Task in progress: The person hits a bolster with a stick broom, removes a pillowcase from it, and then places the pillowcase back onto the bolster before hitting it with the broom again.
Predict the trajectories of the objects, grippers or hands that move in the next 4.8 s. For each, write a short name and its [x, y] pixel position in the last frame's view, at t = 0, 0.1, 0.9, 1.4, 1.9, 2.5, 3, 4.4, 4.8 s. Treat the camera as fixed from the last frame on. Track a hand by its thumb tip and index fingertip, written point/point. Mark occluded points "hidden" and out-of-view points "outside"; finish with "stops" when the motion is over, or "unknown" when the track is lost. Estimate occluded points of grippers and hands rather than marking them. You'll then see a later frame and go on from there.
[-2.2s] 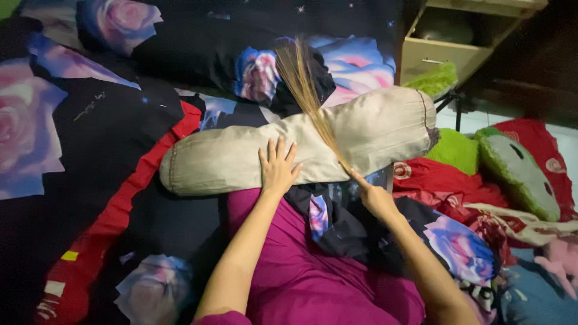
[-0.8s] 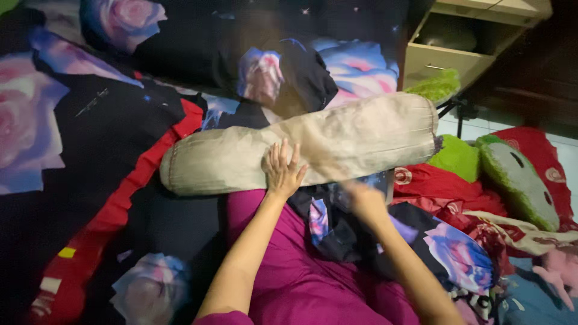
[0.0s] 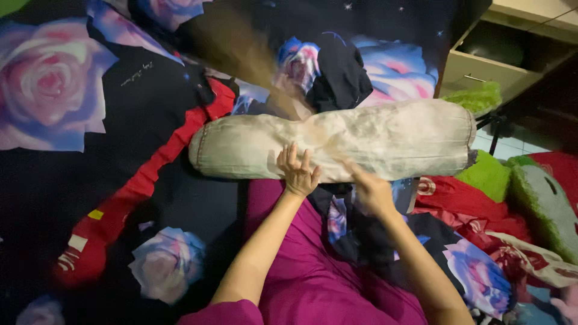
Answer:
stick broom with purple handle: [298, 113] [390, 118] [315, 132] [374, 123] [404, 124] [313, 130] [301, 132] [318, 99] [318, 99]
left hand: [320, 167]/[307, 150] [325, 167]/[314, 152] [330, 161]/[324, 139] [325, 160]/[319, 138] [324, 160]/[318, 139] [325, 156]/[313, 132] [326, 155]/[313, 134] [328, 152]/[315, 131] [329, 171]/[320, 158]
right hand: [357, 179]/[349, 165] [375, 166]/[383, 148] [363, 189]/[355, 170] [393, 185]/[395, 164] [404, 184]/[412, 161] [361, 189]/[357, 168] [360, 178]/[348, 156] [359, 150]/[359, 136] [345, 202]/[350, 192]

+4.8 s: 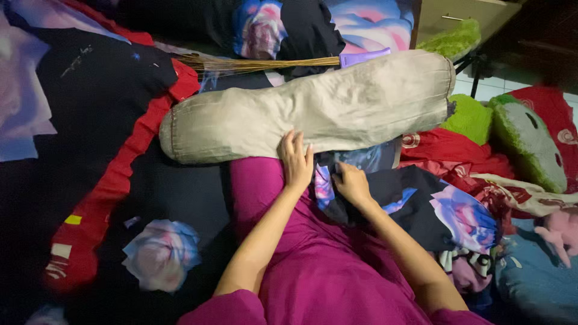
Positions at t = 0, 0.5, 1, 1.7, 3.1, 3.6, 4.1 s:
dark floral bolster pillowcase: [406, 206] [398, 200] [355, 147] [444, 139] [305, 148] [310, 152] [325, 141]
left hand: [312, 146]/[301, 133] [303, 153]/[307, 151] [222, 119]/[227, 114] [249, 116]/[250, 111] [173, 127]/[169, 130] [242, 139]/[217, 124] [222, 150]/[192, 134]
right hand: [333, 176]/[337, 165] [346, 146]/[345, 140] [400, 164]/[395, 154] [538, 171]/[547, 165] [378, 123]/[374, 118] [401, 95]/[404, 83] [444, 102]/[436, 90]

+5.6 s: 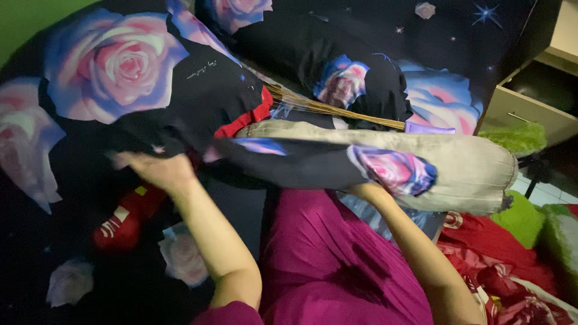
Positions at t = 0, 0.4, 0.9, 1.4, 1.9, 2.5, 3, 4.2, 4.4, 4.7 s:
beige bolster: [370, 143] [370, 143] [398, 169] [405, 166] [371, 166] [364, 166] [365, 127] [335, 142] [346, 145] [389, 191]
dark floral bolster pillowcase: [298, 164] [309, 158] [305, 164] [310, 162] [305, 156] [282, 165] [306, 177] [291, 183] [294, 182] [296, 192]
left hand: [160, 131]/[127, 130] [306, 148]/[299, 137] [331, 175]/[331, 155] [334, 172]/[334, 152] [321, 135]/[305, 125] [313, 139]/[301, 130] [285, 122]/[290, 133] [266, 144]/[236, 142] [270, 143]/[238, 133] [294, 158]/[273, 134]
right hand: [336, 184]/[335, 179] [383, 151]/[377, 152] [464, 171]/[486, 207] [489, 171]/[504, 174] [388, 129]/[384, 131] [387, 185]/[388, 164] [399, 153]/[404, 138] [376, 173]/[385, 156] [408, 166]/[411, 158] [452, 186]/[456, 164]

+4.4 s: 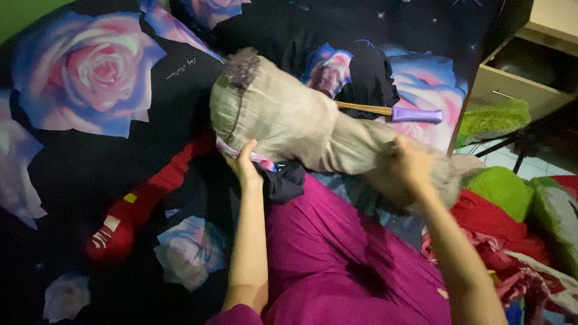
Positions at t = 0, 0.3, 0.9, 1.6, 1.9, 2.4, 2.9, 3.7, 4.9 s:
beige bolster: [330, 140] [376, 183] [373, 220] [375, 222] [379, 226] [374, 227] [372, 224] [386, 200] [364, 220]
dark floral bolster pillowcase: [282, 181] [285, 191] [279, 170] [288, 143] [288, 141] [280, 142] [299, 135] [319, 124] [297, 122]
left hand: [254, 144]/[220, 136] [279, 156]/[257, 134] [273, 153]/[273, 145] [282, 123]/[274, 120] [280, 116]/[275, 118] [340, 143]/[336, 139] [278, 159]/[283, 148] [337, 163]/[314, 154] [287, 139]/[288, 136]
right hand: [395, 155]/[397, 146] [438, 171]/[441, 149] [346, 146]/[344, 144] [350, 146]/[352, 140] [365, 149]/[360, 151] [328, 154]/[342, 126] [367, 146]/[374, 153] [382, 111]/[381, 112] [312, 159]/[326, 145]

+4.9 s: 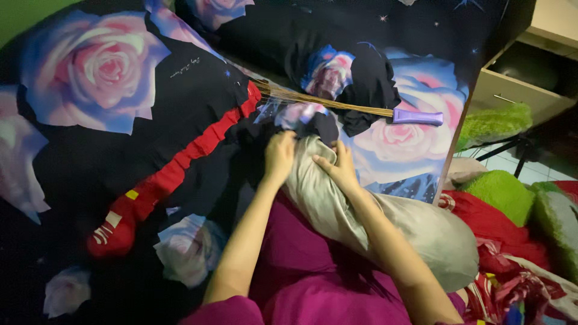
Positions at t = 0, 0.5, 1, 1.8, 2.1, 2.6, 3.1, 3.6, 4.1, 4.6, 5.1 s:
beige bolster: [366, 221] [377, 222] [366, 207] [362, 225] [369, 223] [399, 229] [376, 217] [361, 210] [386, 195] [351, 202] [345, 213]
dark floral bolster pillowcase: [303, 122] [323, 132] [317, 102] [328, 134] [332, 132] [348, 137] [355, 136] [363, 129] [361, 91] [349, 108] [358, 125]
left hand: [292, 138]/[294, 135] [329, 187]/[300, 162] [305, 139]/[277, 121] [300, 153]/[295, 148] [305, 153]/[298, 139] [366, 206]/[370, 198] [339, 172]/[305, 159] [317, 184]/[324, 174] [345, 171]/[359, 165] [323, 184]/[323, 181] [319, 150]/[320, 143]
right hand: [316, 159]/[330, 146] [362, 148]/[363, 147] [358, 131]/[355, 118] [339, 171]/[350, 161] [335, 172]/[369, 138] [387, 150]/[395, 143] [349, 150]/[351, 140] [395, 132]/[403, 129] [392, 94]/[391, 75] [361, 158]/[370, 143] [367, 161]/[374, 143]

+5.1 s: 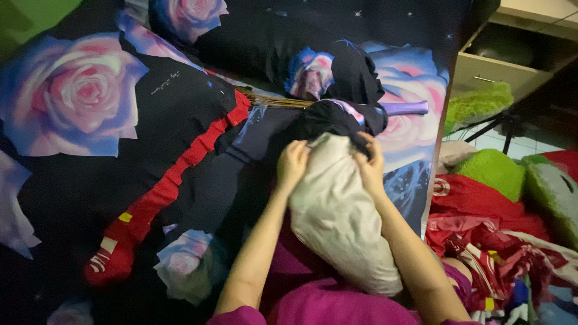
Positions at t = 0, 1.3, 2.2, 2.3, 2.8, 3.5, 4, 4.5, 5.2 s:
beige bolster: [339, 208] [345, 239] [345, 252] [345, 255] [346, 254] [337, 241] [339, 246] [338, 248] [325, 232]
dark floral bolster pillowcase: [341, 119] [333, 157] [340, 169] [341, 168] [338, 163] [315, 151] [322, 159] [333, 161] [306, 146]
left hand: [306, 148]/[306, 141] [340, 173]/[335, 175] [328, 168]/[316, 144] [333, 170]/[317, 146] [322, 176]/[318, 158] [287, 135]/[296, 133] [297, 152]/[291, 145] [297, 163]/[299, 163] [276, 139]/[268, 121]
right hand: [354, 154]/[360, 135] [380, 143]/[361, 150] [374, 122]/[375, 129] [384, 106]/[380, 108] [377, 88]/[384, 73] [342, 134]/[345, 127] [346, 187]/[345, 186] [359, 166]/[361, 165] [301, 159]/[292, 148]

